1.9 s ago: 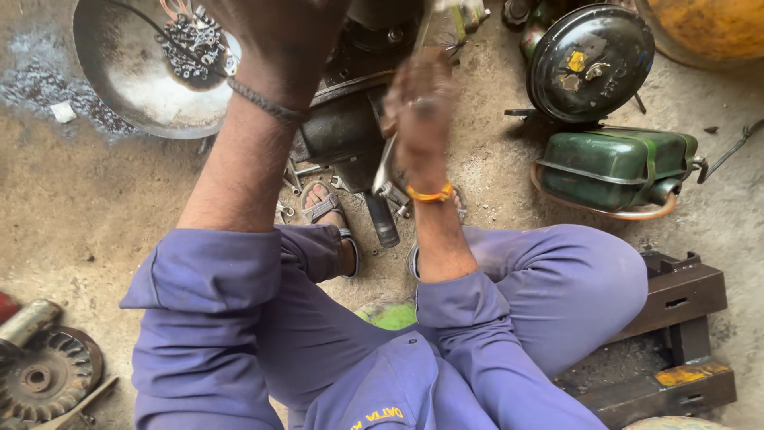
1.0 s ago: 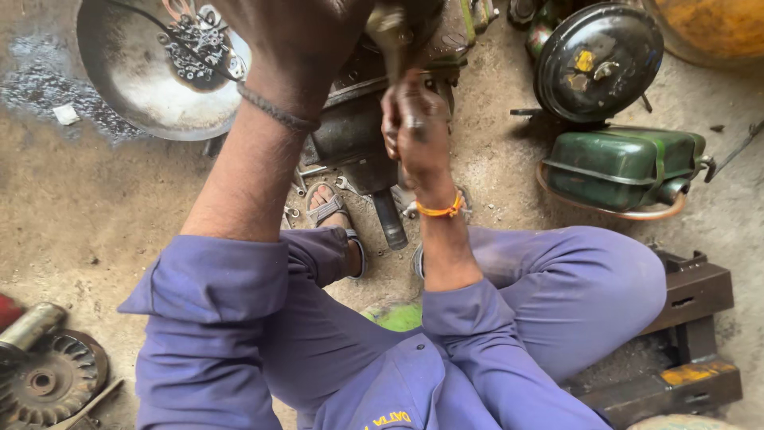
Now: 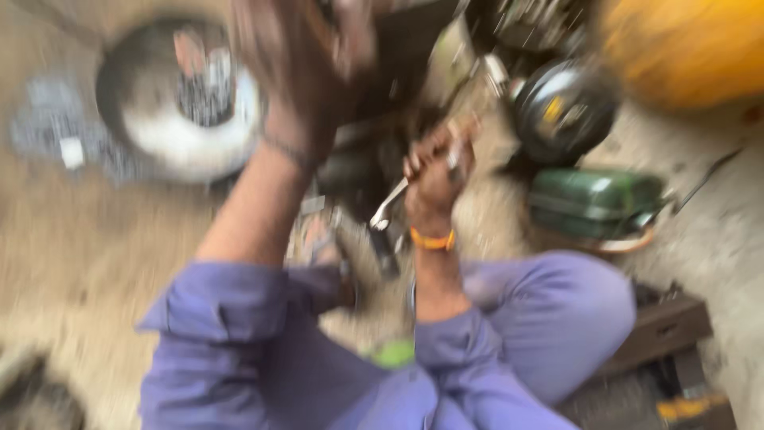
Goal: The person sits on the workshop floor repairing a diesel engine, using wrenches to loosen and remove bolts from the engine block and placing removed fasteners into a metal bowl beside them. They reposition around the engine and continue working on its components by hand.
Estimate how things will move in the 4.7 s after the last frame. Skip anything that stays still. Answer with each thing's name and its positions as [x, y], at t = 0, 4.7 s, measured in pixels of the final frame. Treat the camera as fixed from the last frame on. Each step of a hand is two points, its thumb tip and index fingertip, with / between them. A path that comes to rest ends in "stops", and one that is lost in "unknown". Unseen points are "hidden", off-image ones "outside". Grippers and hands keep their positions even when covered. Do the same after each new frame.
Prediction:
long double-ended ring spanner: [427, 165] [469, 106]
right hand: [457, 124]/[434, 142] [468, 60]/[481, 34]

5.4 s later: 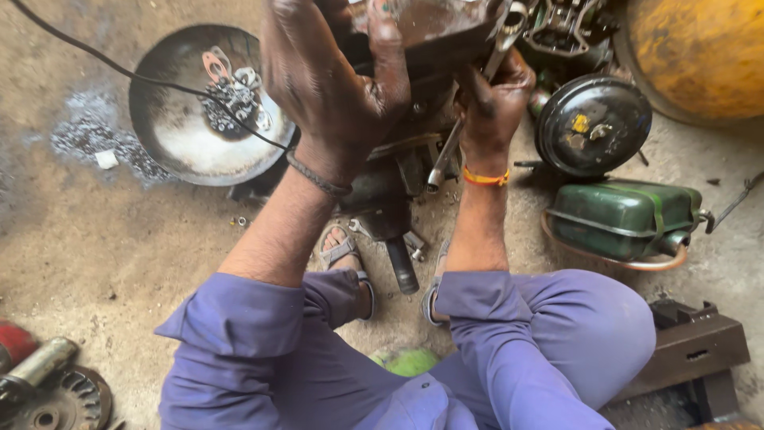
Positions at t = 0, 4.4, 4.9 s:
long double-ended ring spanner: [474, 102] [444, 158] [455, 161]
right hand: [461, 61]/[469, 58] [464, 155]/[439, 144] [471, 153]/[450, 138]

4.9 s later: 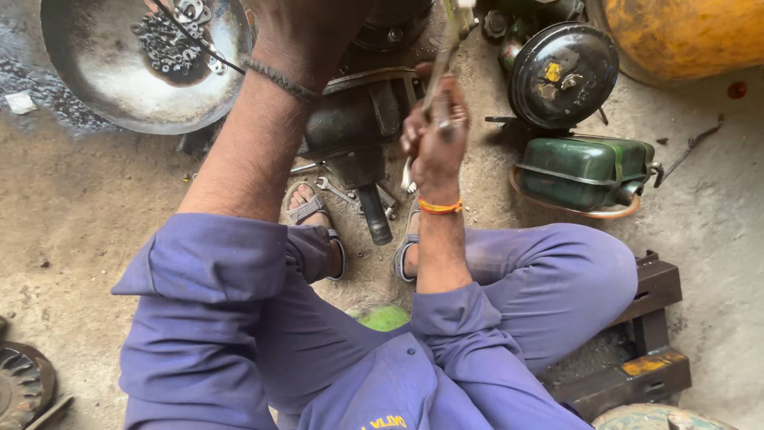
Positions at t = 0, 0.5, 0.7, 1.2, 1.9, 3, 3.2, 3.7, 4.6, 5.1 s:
long double-ended ring spanner: [432, 93] [449, 97] [474, 84] [462, 22] [468, 15] [500, 51] [526, 17] [500, 101] [501, 82] [518, 59]
right hand: [450, 83]/[427, 68] [463, 75]/[445, 80] [488, 3]/[484, 10] outside outside outside outside outside outside outside

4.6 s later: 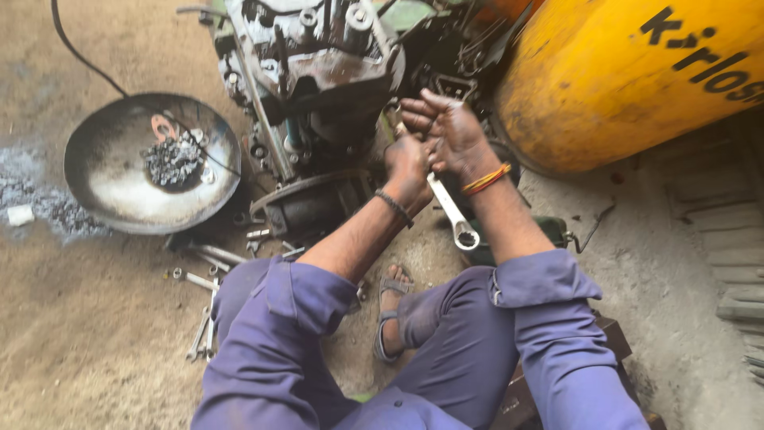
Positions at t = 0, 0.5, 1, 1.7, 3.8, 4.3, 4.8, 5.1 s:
long double-ended ring spanner: [432, 179] [441, 164] [426, 165] [360, 180] [456, 153] [435, 161] [441, 163] [432, 156]
left hand: [407, 130]/[428, 136] [421, 121]/[429, 121] [418, 157]/[425, 146] [371, 168]/[370, 175] unknown
right hand: [426, 93]/[403, 104] [437, 70]/[403, 91] [451, 74]/[403, 87] [441, 80]/[396, 84] [436, 117]/[423, 118] [421, 127]/[408, 125] [427, 125]/[416, 127] [416, 121]/[404, 119]

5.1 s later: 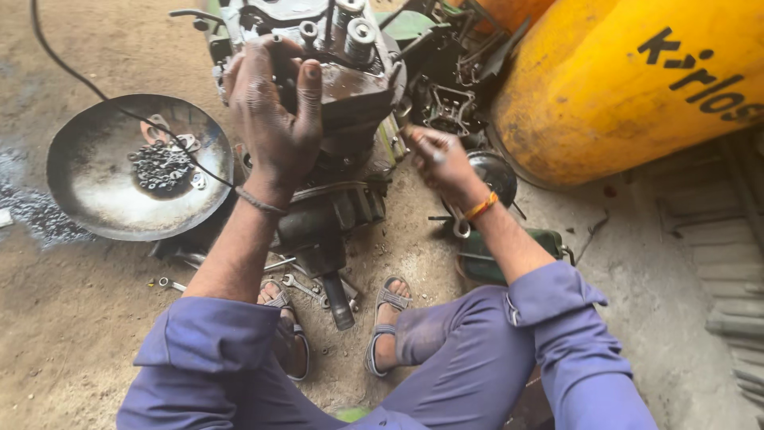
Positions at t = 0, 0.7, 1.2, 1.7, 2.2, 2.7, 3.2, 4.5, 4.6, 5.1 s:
long double-ended ring spanner: [432, 170] [414, 161] [396, 137] [401, 135] [448, 167] [452, 184] [419, 189] [428, 191] [415, 205] [415, 196]
left hand: [313, 56]/[297, 52] [316, 59]/[295, 56] [320, 68]/[298, 55] [326, 71]/[301, 56] [321, 76]/[299, 55] [314, 80]/[287, 41] [314, 77]/[287, 47] [311, 83]/[282, 44] [310, 85]/[283, 51] [311, 84]/[277, 44]
right hand: [417, 134]/[404, 130] [395, 132]/[401, 123] [373, 122]/[382, 114] [375, 121]/[388, 126] [380, 149]/[398, 119] [431, 174]/[433, 177] [433, 128]/[426, 165] [426, 141]/[411, 136] [408, 155]/[392, 153] [416, 148]/[404, 157]

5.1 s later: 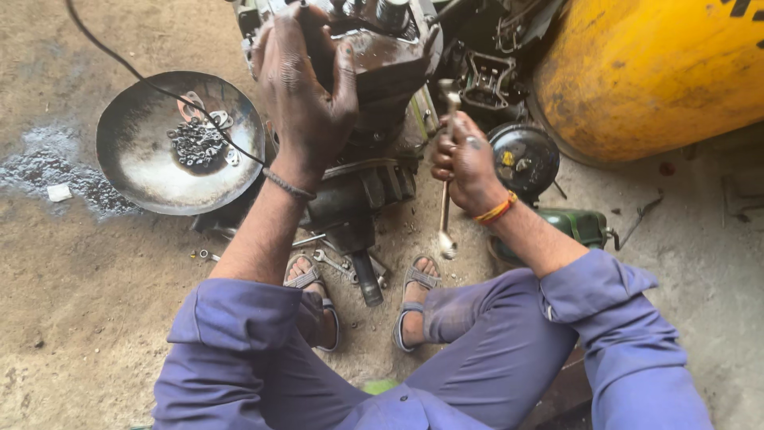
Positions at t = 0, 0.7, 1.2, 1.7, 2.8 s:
long double-ended ring spanner: [449, 170] [456, 163] [437, 176] [424, 183] [458, 164]
right hand: [451, 118]/[438, 129] [463, 111]/[447, 119] [446, 118]/[433, 134] [416, 129]/[405, 151] [465, 101]/[455, 121]

